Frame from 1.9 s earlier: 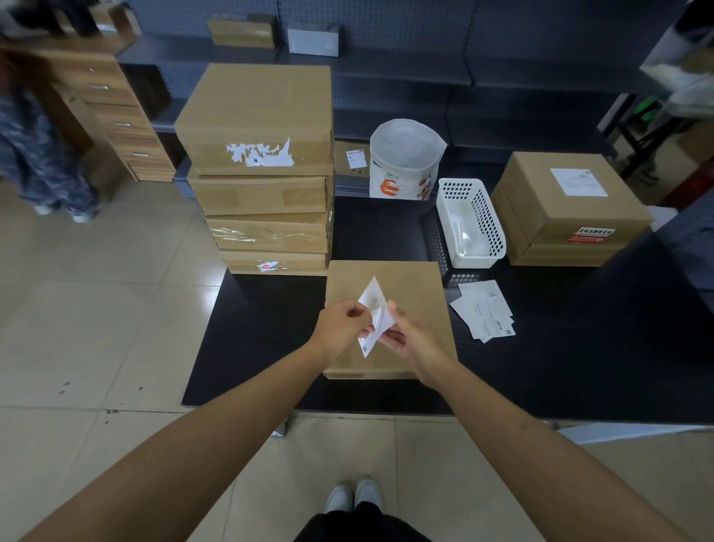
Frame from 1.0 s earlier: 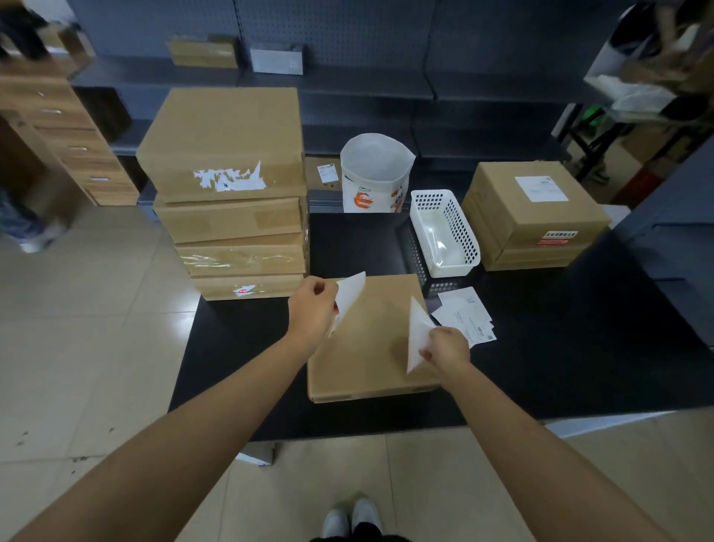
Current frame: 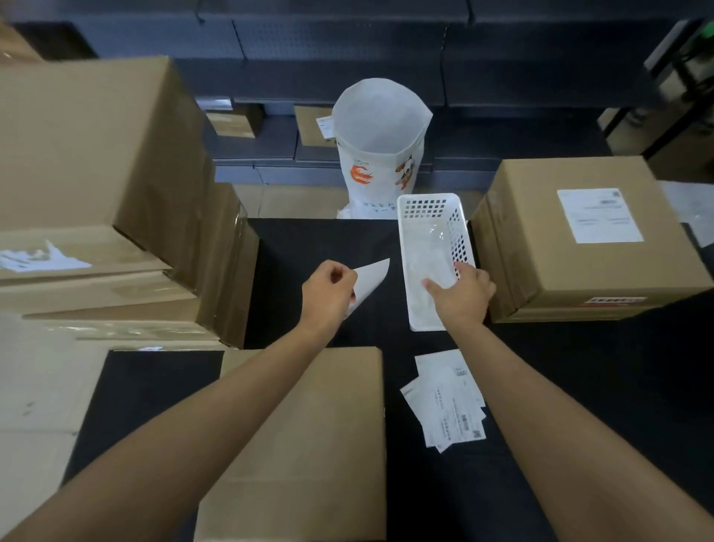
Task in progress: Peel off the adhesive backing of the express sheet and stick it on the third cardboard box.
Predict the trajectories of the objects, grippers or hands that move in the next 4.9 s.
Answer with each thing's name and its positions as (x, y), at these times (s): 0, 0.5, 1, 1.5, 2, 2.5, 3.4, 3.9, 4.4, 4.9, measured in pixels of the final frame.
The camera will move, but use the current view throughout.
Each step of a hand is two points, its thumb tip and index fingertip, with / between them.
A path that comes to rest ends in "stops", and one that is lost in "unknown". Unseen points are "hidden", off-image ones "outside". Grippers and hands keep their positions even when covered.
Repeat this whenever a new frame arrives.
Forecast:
white printed shipping label: (367, 282) (370, 285) (316, 387) (296, 452) (297, 422) (292, 430) (290, 430) (289, 432) (289, 435) (285, 439)
left hand: (348, 271)/(352, 275) (368, 295)/(372, 297) (283, 383)/(275, 366) (271, 437)/(270, 458) (270, 413)/(261, 422) (283, 425)/(280, 392) (267, 436)/(248, 389) (271, 459)/(251, 411) (286, 494)/(282, 435) (284, 507)/(276, 444)
right hand: (428, 279)/(455, 268) (383, 263)/(372, 281) (324, 383)/(316, 379) (318, 445)/(320, 441) (314, 415)/(331, 402) (299, 423)/(302, 390) (311, 430)/(341, 383) (290, 460)/(316, 404) (289, 484)/(299, 429) (287, 504)/(294, 448)

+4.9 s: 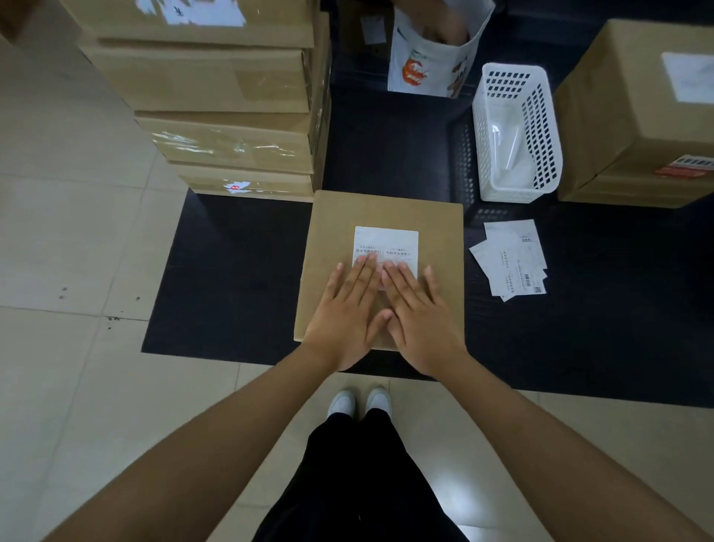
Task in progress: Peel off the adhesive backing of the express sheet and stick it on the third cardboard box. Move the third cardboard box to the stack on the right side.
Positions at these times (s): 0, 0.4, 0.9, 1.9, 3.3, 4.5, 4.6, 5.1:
flat brown cardboard box: (383, 270) (383, 270) (384, 267) (461, 249) outside outside outside (683, 63)
white printed shipping label: (385, 256) (386, 256) (385, 255) (467, 229) outside outside outside outside
left hand: (388, 305)/(375, 261) (382, 298)/(356, 257) (335, 270)/(302, 259) (410, 246)/(365, 221) outside outside outside outside/(695, 34)
right hand: (384, 309)/(387, 271) (385, 300)/(416, 260) (425, 278)/(469, 279) (530, 272)/(559, 287) outside outside outside outside

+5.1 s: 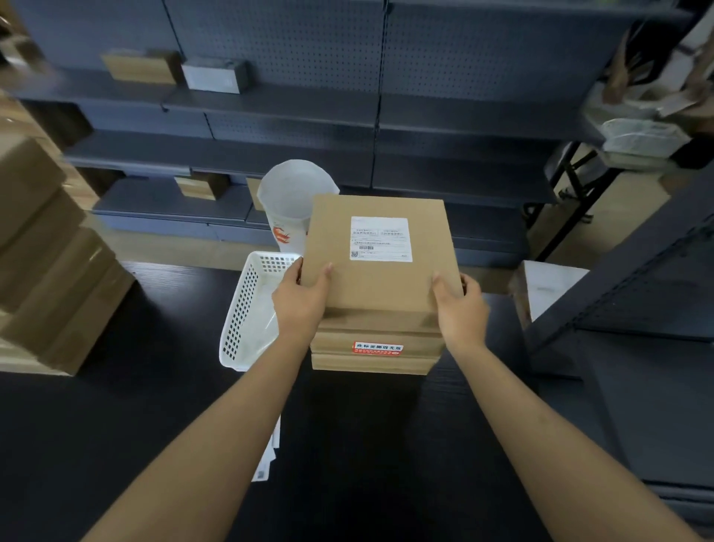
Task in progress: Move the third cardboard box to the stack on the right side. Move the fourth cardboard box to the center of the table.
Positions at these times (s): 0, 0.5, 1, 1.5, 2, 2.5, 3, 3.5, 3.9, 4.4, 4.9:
flat brown cardboard box: (380, 259) (383, 260) (395, 256) stops
cardboard box with torn label residue: (22, 184) (22, 184) (22, 184) (22, 184) (22, 184) (22, 184) (22, 184) (22, 184) (21, 206) (12, 209) (111, 262)
left hand: (329, 263)/(313, 258) (303, 259)/(287, 255) (236, 369)/(224, 347) (132, 433)/(130, 402) (17, 470)/(31, 434) outside outside outside outside outside outside
right hand: (437, 270)/(452, 271) (433, 275)/(455, 260) (341, 375)/(351, 352) (227, 439)/(240, 410) (98, 483)/(125, 450) (33, 484)/(62, 451) outside outside outside outside (54, 299)/(96, 295)

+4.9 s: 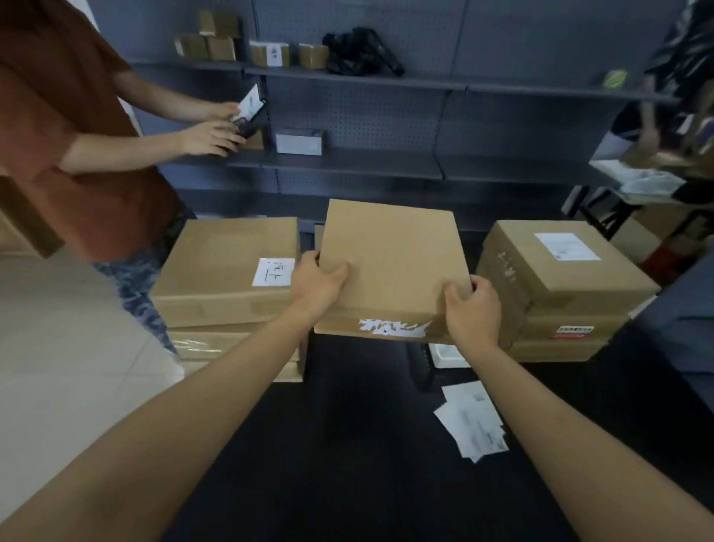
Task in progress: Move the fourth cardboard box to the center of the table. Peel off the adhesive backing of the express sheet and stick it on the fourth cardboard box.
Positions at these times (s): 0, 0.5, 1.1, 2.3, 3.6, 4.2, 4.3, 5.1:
cardboard box with torn label residue: (392, 268) (379, 368) (374, 429) stops
white printed shipping label: (475, 426) (475, 426) (475, 426) (479, 426) (470, 364) (402, 392) (383, 394) (356, 380)
left hand: (349, 257)/(325, 252) (343, 368)/(319, 359) (338, 447)/(310, 430) (470, 403)/(456, 380) (451, 352)/(452, 345) (383, 361)/(387, 349) (366, 363)/(369, 349) (357, 389)/(356, 397)
right hand: (452, 277)/(462, 277) (435, 379)/(447, 379) (422, 452)/(442, 443) (502, 416)/(497, 392) (494, 346)/(491, 329) (432, 363)/(425, 367) (409, 370)/(404, 377) (364, 395)/(353, 403)

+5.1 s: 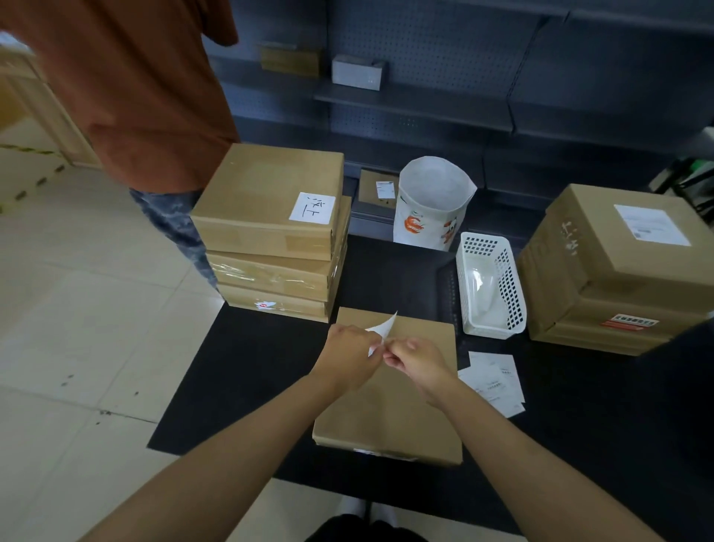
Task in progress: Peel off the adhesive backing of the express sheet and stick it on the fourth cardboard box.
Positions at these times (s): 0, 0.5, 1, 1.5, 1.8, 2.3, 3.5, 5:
white printed shipping label: (380, 332) (387, 331) (395, 331) (404, 332) (406, 338) (409, 338) (416, 326) (414, 320)
left hand: (380, 340)/(378, 348) (380, 336)/(380, 349) (397, 340)/(396, 351) (411, 344)/(408, 357) (415, 344)/(412, 347) (413, 346)/(413, 348) (403, 337)/(407, 332) (400, 332)/(401, 329)
right hand: (387, 348)/(375, 353) (394, 344)/(392, 360) (400, 339)/(399, 350) (410, 343)/(411, 349) (413, 343)/(412, 346) (414, 346)/(414, 351) (406, 340)/(408, 340) (404, 330)/(400, 335)

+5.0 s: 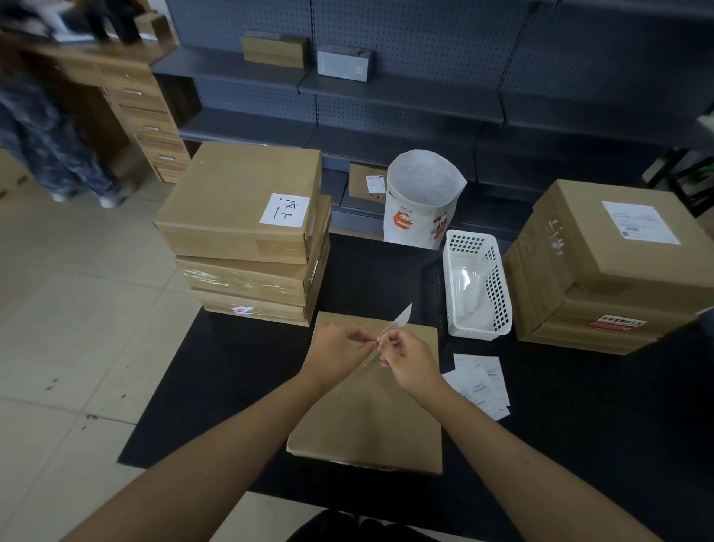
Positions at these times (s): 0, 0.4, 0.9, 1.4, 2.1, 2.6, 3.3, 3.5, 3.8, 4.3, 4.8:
white printed shipping label: (392, 327) (388, 326) (382, 332) (374, 320) (425, 305) (442, 308) (399, 311) (374, 336) (369, 365) (373, 370) (374, 374)
translucent label backing sheet: hidden (393, 320) (425, 341) (439, 351) (491, 277) (478, 288) (472, 293) stops
left hand: (376, 340)/(378, 336) (371, 335)/(372, 335) (352, 321)/(355, 321) (339, 309)/(341, 311) (407, 299)/(409, 302) (425, 303)/(426, 305) (403, 324)/(403, 321) (350, 328)/(336, 326) (347, 352)/(342, 362) (356, 358)/(344, 362) (366, 367)/(357, 347)
right hand: (381, 337)/(377, 342) (388, 340)/(386, 343) (446, 347)/(434, 349) (461, 367)/(458, 363) (495, 288)/(497, 287) (481, 293)/(494, 283) (414, 301)/(413, 313) (394, 330)/(386, 337) (389, 351)/(389, 360) (390, 363)/(403, 345) (385, 362)/(393, 345)

